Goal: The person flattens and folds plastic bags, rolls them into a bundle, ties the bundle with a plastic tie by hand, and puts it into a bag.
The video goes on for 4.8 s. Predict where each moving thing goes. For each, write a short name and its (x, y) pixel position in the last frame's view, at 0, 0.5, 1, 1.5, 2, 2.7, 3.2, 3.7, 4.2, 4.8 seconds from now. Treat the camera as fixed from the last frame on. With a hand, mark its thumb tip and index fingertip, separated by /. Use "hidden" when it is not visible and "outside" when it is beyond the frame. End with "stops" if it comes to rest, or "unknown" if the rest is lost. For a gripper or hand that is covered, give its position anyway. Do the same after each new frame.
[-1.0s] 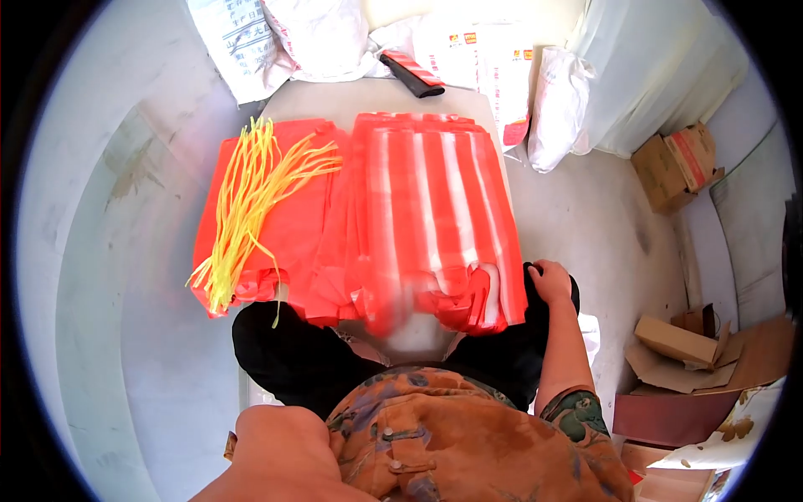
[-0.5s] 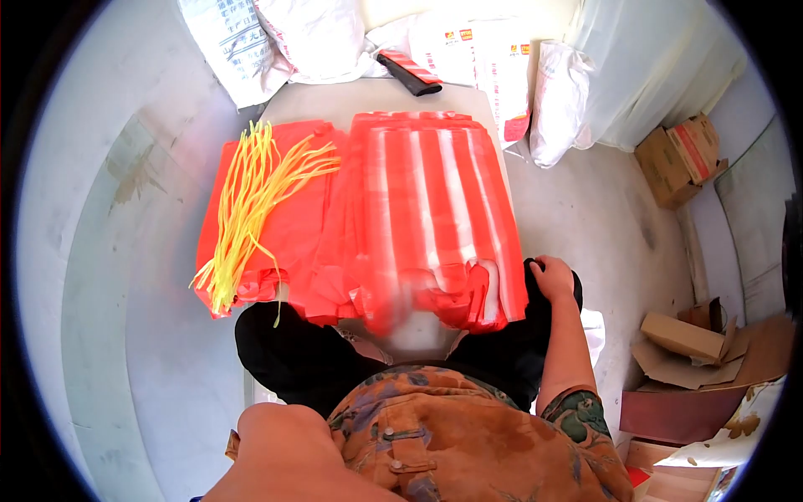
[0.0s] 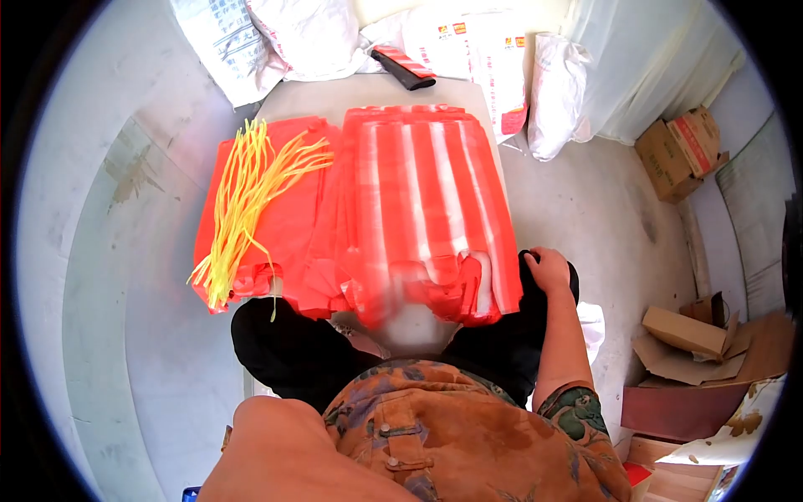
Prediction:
left hand: (545, 499)/outside (580, 488)/(559, 501) (584, 470)/(566, 480) unknown

